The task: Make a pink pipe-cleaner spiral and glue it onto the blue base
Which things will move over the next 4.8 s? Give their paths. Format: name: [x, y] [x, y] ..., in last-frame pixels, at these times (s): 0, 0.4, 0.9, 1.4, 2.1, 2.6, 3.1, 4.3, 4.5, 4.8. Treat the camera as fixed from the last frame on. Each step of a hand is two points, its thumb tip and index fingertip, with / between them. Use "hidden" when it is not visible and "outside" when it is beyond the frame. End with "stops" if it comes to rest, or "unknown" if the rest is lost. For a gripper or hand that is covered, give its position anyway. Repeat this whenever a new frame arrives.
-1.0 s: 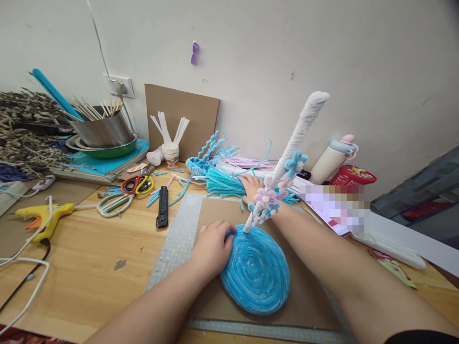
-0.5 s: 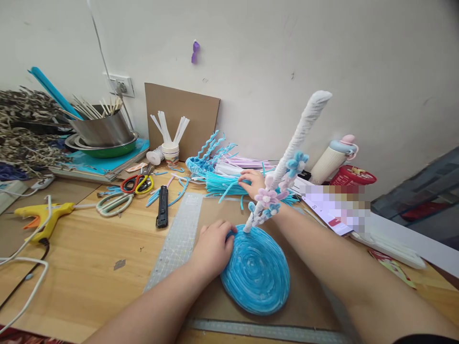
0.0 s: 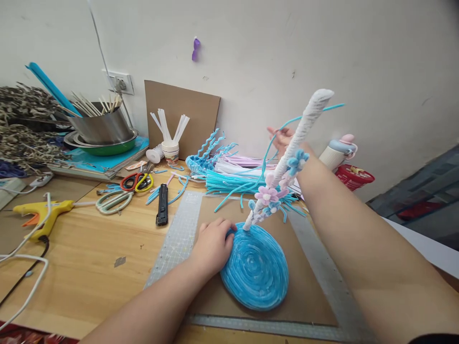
blue spiral base with white flowered stem: [254, 266] [254, 266] [254, 266] [254, 266] [254, 266] [254, 266] [253, 255] [257, 248] stops
single blue pipe cleaner: [276, 134] [343, 138] [258, 244] [263, 234] [262, 253] [276, 230] [273, 228] [286, 225] stops
left hand: [231, 235]/[238, 233] [227, 229]/[237, 230] [239, 241]/[241, 244] [243, 244]/[242, 249] [249, 256]/[247, 265] [234, 251]/[227, 232] [231, 275]/[233, 221] [253, 289]/[268, 273] [263, 281]/[271, 256] [266, 275]/[271, 254]
right hand: [281, 130]/[271, 143] [341, 142]/[323, 168] [268, 245]/[263, 246] [272, 238]/[267, 237] [271, 256]/[264, 257] [282, 233]/[277, 235] [275, 230]/[270, 232] [295, 232]/[280, 222] [294, 233]/[278, 226] [293, 232]/[277, 226]

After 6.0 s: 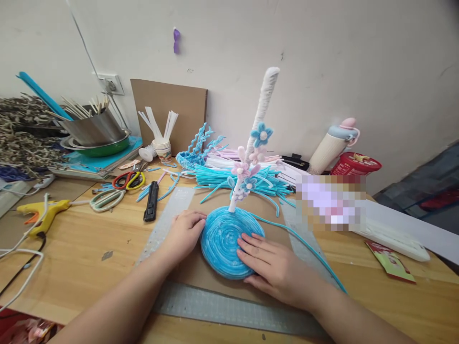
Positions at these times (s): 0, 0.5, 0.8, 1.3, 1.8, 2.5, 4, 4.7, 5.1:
blue spiral base with white flowered stem: [232, 242] [232, 236] [232, 237] [235, 237] [232, 246] [226, 230] [233, 226] stops
single blue pipe cleaner: [303, 241] [303, 241] [303, 241] [303, 241] [303, 241] [277, 225] [301, 256] [239, 248] [239, 259]
left hand: [205, 220]/[211, 223] [212, 214]/[210, 212] [217, 217]/[216, 230] [209, 218]/[223, 224] [218, 230]/[228, 231] [211, 221]/[209, 231] [242, 247]/[234, 253] [240, 248]/[239, 248] [240, 257]/[242, 263]
right hand: [250, 276]/[237, 255] [257, 267]/[246, 253] [257, 268]/[246, 257] [254, 239]/[247, 228] [252, 249]/[244, 228] [266, 222]/[266, 219] [244, 244]/[236, 245] [247, 249]/[240, 252] [239, 261]/[243, 271]

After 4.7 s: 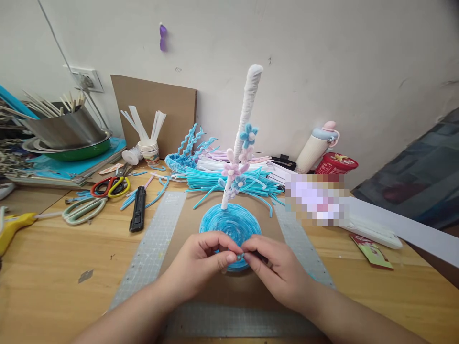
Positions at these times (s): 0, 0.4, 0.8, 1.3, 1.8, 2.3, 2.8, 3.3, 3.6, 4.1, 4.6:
single blue pipe cleaner: [240, 256] [241, 269] [241, 265] [240, 258] [239, 254] [239, 255] [238, 258] [279, 292] [236, 258] [248, 260] [272, 289]
left hand: [240, 256]/[239, 255] [243, 266]/[244, 273] [242, 271]/[238, 275] [236, 264]/[236, 267] [238, 256]/[241, 259] [236, 256]/[237, 262] [244, 262]/[240, 264] [233, 250]/[235, 254] [231, 257]/[231, 266] [232, 265]/[230, 274] [237, 261]/[240, 262]
right hand: [247, 256]/[240, 259] [241, 270]/[244, 281] [241, 264]/[242, 268] [244, 255]/[240, 260] [246, 257]/[242, 263] [246, 260]/[240, 264] [239, 258]/[241, 268] [240, 250]/[240, 256] [233, 262]/[241, 266] [236, 269]/[236, 265] [242, 261]/[241, 261]

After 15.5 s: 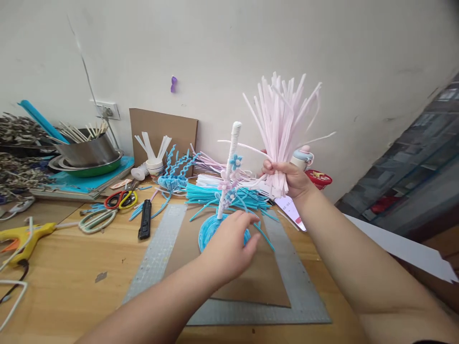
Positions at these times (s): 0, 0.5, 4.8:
bundle of pink pipe cleaners: [280, 136] [334, 228] hidden
left hand: [259, 237]/[264, 226] [287, 281]/[296, 277] unknown
right hand: [272, 166]/[271, 162] [301, 250]/[297, 247] unknown

